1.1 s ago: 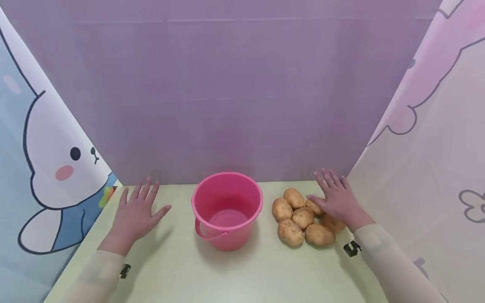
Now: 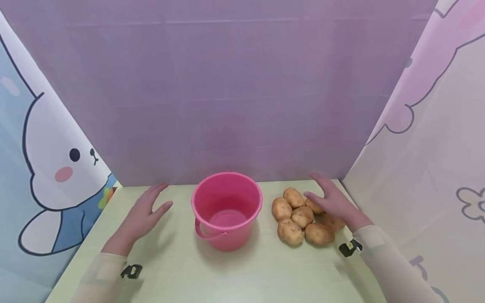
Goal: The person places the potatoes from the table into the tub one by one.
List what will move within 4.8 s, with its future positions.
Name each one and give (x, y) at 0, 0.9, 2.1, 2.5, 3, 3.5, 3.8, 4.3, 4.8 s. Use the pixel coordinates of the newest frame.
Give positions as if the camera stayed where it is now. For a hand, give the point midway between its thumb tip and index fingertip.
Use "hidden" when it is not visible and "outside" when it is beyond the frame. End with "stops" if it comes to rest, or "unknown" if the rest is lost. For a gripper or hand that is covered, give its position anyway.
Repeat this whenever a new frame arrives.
small oval potato: (314, 205) (314, 205) (314, 205) (314, 205) (314, 205) (314, 205) (314, 205) (315, 202) (317, 193)
left hand: (168, 193) (198, 192) (208, 197) stops
right hand: (307, 183) (307, 186) (306, 191) (309, 197) (313, 200) (312, 202) (310, 203) (309, 203) (310, 192)

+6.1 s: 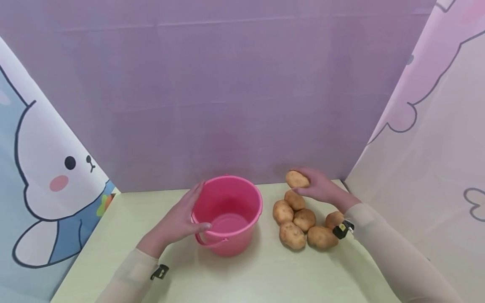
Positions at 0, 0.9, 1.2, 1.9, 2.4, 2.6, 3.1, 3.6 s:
small oval potato: (298, 180) (277, 174) (270, 175) (252, 177) (240, 178) (236, 180) (228, 183) (225, 185)
right hand: (290, 180) (270, 175) (262, 176) (244, 179) (233, 181) (229, 182) (221, 185) (216, 189)

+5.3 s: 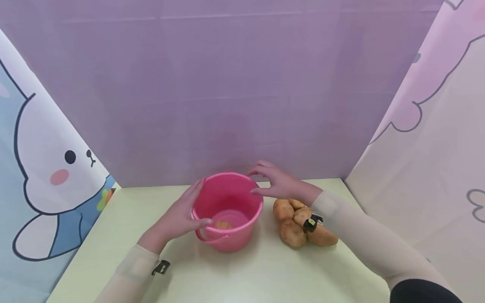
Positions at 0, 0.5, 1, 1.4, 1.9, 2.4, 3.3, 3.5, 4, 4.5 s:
right hand: (247, 186) (278, 189) (302, 196) (317, 200) (328, 207) (331, 211) (330, 214) (329, 214) (327, 216) (330, 213)

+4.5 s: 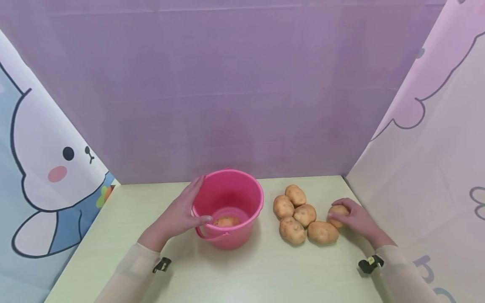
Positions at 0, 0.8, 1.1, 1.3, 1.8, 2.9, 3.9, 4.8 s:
medium brown potato: (339, 215) (334, 205) (327, 200) (321, 196) (307, 188) (282, 175) (250, 173) (235, 178)
right hand: (330, 210) (326, 200) (319, 195) (313, 192) (299, 186) (273, 172) (241, 173) (226, 180)

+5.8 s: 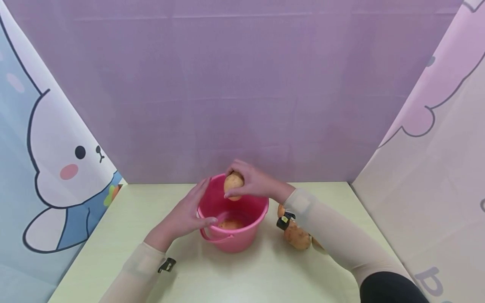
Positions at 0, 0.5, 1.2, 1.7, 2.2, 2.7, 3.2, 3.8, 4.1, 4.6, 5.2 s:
medium brown potato: (234, 186) (226, 216) stops
large oblong potato: (317, 245) (317, 245) (317, 245) (317, 245) (317, 245) (317, 245) (317, 245) (317, 245) (324, 237) (326, 237) (327, 227)
right hand: (224, 188) (224, 187) (249, 186) (278, 193) (301, 204) (312, 216) (320, 226) (320, 236) (319, 238) (318, 240) (319, 231)

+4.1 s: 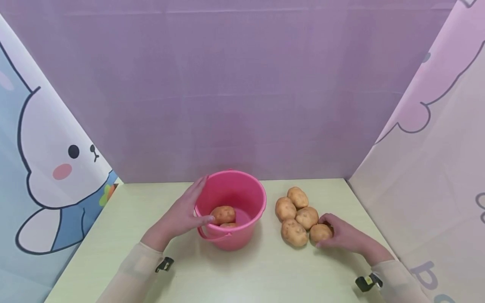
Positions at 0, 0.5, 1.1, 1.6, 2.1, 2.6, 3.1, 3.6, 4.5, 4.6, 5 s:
large oblong potato: (322, 235) (323, 235) (324, 225) (320, 216) (312, 209) (306, 201) (297, 192) (288, 184) (269, 180) (266, 180) (255, 182)
right hand: (317, 235) (316, 237) (317, 228) (312, 219) (304, 210) (298, 205) (290, 196) (278, 189) (258, 187) (256, 187) (245, 188)

